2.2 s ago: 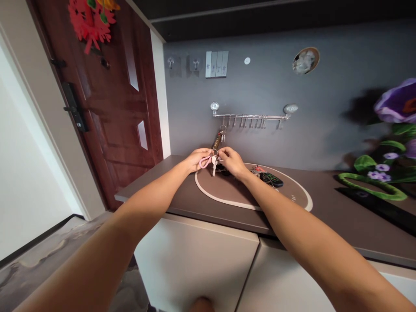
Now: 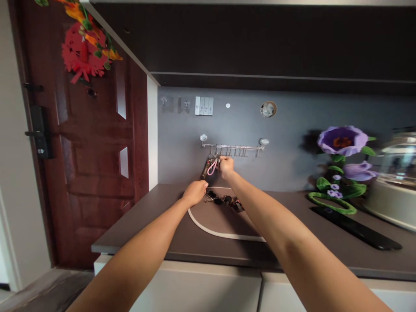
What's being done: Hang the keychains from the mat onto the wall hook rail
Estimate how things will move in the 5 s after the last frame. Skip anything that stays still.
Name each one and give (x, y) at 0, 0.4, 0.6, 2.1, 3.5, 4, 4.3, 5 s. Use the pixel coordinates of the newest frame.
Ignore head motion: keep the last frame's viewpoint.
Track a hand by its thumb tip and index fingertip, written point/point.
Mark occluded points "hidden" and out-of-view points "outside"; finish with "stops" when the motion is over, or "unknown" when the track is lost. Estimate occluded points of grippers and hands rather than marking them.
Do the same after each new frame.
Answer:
small silver key on ring: hidden hidden hidden (206, 196) (207, 185) (208, 182) (209, 182) (216, 177)
left hand: (207, 184)/(207, 192) (205, 184)/(206, 190) (204, 184)/(206, 189) (204, 193)/(205, 196) (203, 181)/(203, 185) (202, 179)/(203, 185) (203, 181)/(204, 186) (210, 184)/(210, 190)
right hand: (220, 156)/(218, 158) (220, 160)/(218, 160) (221, 162)/(219, 161) (215, 192)/(213, 193) (209, 190)/(211, 187) (213, 185)/(211, 186) (215, 181)/(214, 183) (219, 175)/(217, 178)

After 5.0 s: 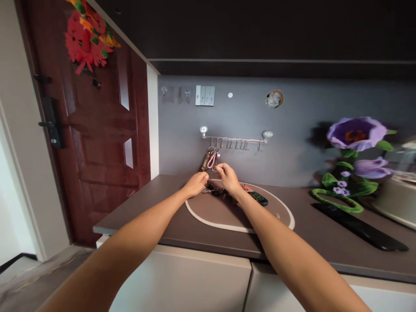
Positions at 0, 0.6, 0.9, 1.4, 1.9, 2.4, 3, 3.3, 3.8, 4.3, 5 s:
small silver key on ring: (214, 169) (222, 157) (222, 152) (220, 153) (220, 154) stops
black-headed key on ring: hidden hidden hidden hidden hidden hidden hidden hidden (207, 187) (206, 185) (206, 178)
left hand: (208, 176)/(208, 182) (207, 176)/(209, 182) (207, 177)/(209, 182) (207, 177)/(209, 182) (207, 177)/(208, 182) (205, 177)/(207, 180) (206, 183)/(207, 184) (206, 184)/(207, 187) (205, 183)/(205, 188) (204, 178)/(204, 183) (205, 171)/(205, 176)
right hand: (218, 167)/(216, 170) (227, 152)/(225, 154) (228, 145)/(224, 147) (226, 145)/(223, 147) (225, 149)/(222, 149) (226, 157)/(222, 157) (218, 183)/(215, 183) (218, 185)/(215, 187) (217, 185)/(214, 187) (214, 184)/(213, 186) (208, 179)/(208, 178)

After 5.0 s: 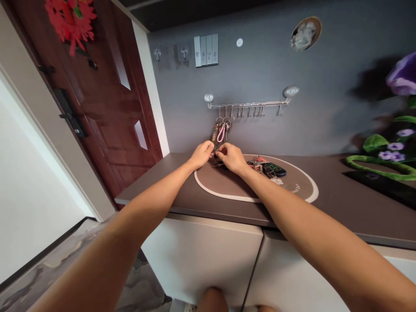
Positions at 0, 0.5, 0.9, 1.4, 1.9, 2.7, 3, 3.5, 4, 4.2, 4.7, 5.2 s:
black-headed key on ring: (216, 152) (216, 150) (217, 149) (222, 146) (234, 133) (236, 124) stops
left hand: (213, 144)/(214, 150) (212, 143)/(213, 150) (215, 146)/(214, 153) (220, 151)/(218, 158) (220, 154)/(223, 157) (219, 154)/(222, 157) (219, 154)/(222, 157) (217, 153)/(221, 156) (219, 158)/(221, 157) (218, 159)/(220, 160) (218, 162)/(222, 163) (216, 158)/(218, 161)
right hand: (218, 153)/(218, 152) (222, 150)/(219, 151) (222, 145)/(222, 148) (226, 142)/(226, 143) (237, 130)/(238, 131) (240, 116)/(241, 115) (242, 123)/(241, 121) (244, 128)/(243, 126) (232, 148)/(229, 146) (228, 152)/(225, 151) (228, 158)/(225, 161) (227, 159)/(226, 161)

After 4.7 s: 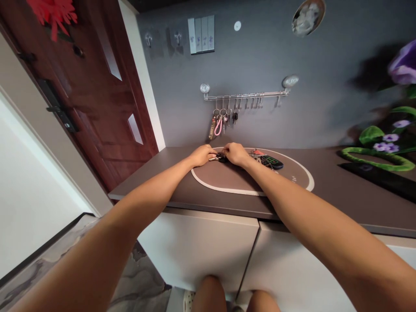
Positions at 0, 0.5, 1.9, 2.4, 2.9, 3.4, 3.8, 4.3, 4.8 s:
black-headed key on ring: (218, 155) (217, 154) (216, 144) (217, 140) (220, 140) (234, 131) (245, 114) (242, 112) (241, 115)
left hand: (215, 155)/(219, 156) (213, 151)/(215, 155) (213, 140)/(213, 144) (213, 139)/(211, 147) (219, 145)/(217, 151) (221, 151)/(222, 154) stops
right hand: (225, 152)/(223, 154) (225, 152)/(223, 155) (220, 144)/(218, 145) (223, 138)/(221, 140) (225, 136)/(223, 138) (236, 129)/(236, 131) (250, 111)/(249, 111) (246, 108)/(244, 107) (247, 113)/(246, 112)

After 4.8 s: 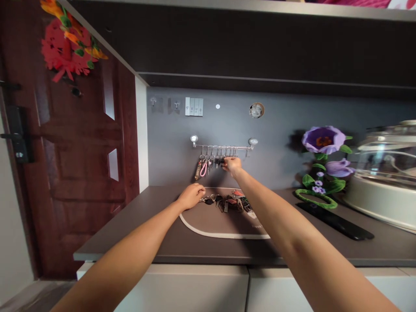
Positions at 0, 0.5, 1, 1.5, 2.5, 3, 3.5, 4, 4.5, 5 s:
bunch of silver keys: hidden hidden hidden (204, 198) (200, 187) (203, 183) (205, 183) (208, 184) (219, 179) (228, 166)
left hand: (204, 191)/(206, 194) (204, 192)/(205, 193) (204, 198)/(205, 195) (201, 201)/(202, 199) (195, 183)/(197, 187) (196, 179)/(198, 183) (197, 179)/(198, 184) (201, 182)/(201, 188) (216, 182)/(216, 186) (213, 185)/(214, 189)
right hand: (225, 159)/(224, 159) (223, 164)/(222, 162) (215, 182)/(213, 181) (212, 193)/(209, 193) (210, 190)/(207, 189) (205, 188)/(205, 186) (210, 184)/(207, 186) (214, 180)/(213, 183) (222, 174)/(220, 175) (230, 159)/(230, 160)

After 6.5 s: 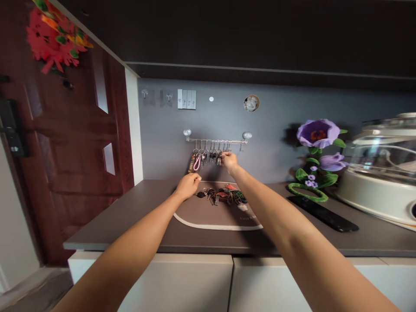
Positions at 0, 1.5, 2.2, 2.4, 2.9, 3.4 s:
keys with round black fob: (202, 194) (204, 192) (204, 188) (206, 188) (204, 184) (205, 183)
left hand: (200, 178)/(201, 181) (203, 188)/(203, 190) (201, 177)/(202, 178) (201, 177)/(202, 177) stops
right hand: (220, 154)/(220, 155) (214, 184)/(208, 183) (211, 183)/(207, 181) (209, 179)/(206, 179) (204, 184)/(204, 183) (209, 177)/(208, 179)

